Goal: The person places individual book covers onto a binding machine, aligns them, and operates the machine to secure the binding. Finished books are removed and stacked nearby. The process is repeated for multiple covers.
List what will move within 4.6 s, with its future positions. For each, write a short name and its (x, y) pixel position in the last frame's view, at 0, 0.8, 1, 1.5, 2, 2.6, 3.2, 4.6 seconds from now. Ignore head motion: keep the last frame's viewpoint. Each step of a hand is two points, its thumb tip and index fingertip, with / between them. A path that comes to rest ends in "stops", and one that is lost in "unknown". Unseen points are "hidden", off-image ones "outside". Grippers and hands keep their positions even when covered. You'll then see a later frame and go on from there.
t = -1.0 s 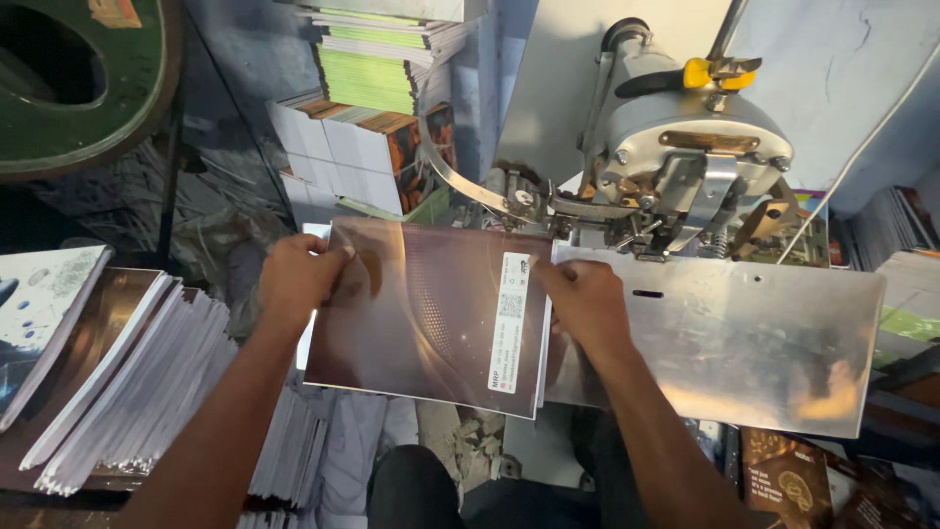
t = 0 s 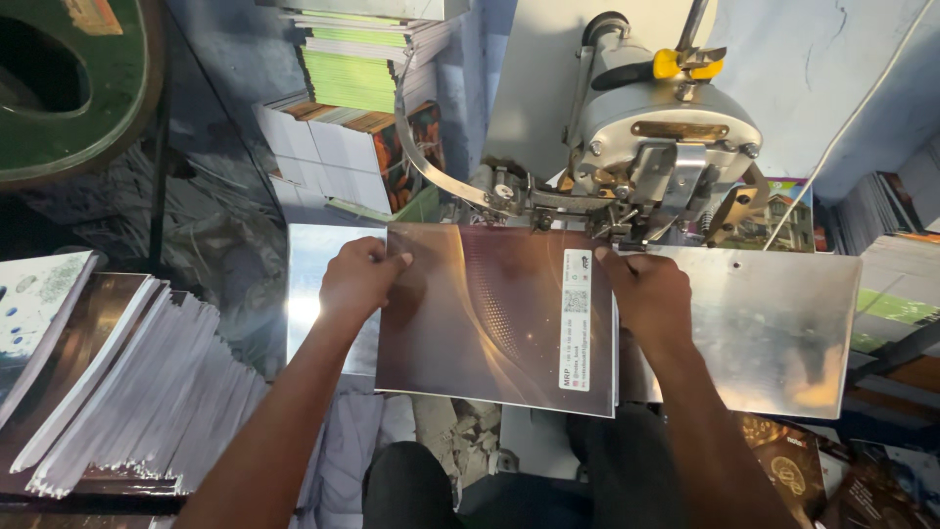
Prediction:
book with glossy brown cover: (496, 319) (534, 317) (543, 317) (554, 317) (555, 317) (566, 320) (609, 323) (691, 331)
left hand: (408, 259)/(388, 272) (445, 264)/(420, 273) (457, 262)/(432, 272) (468, 265)/(440, 277) (468, 262)/(442, 276) (476, 265)/(450, 276) (522, 274)/(490, 262) (594, 286)/(596, 255)
right hand: (601, 251)/(612, 290) (645, 263)/(677, 266) (653, 262)/(672, 232) (667, 267)/(667, 238) (669, 265)/(670, 235) (675, 270)/(673, 237) (662, 273)/(676, 233) (649, 264)/(659, 247)

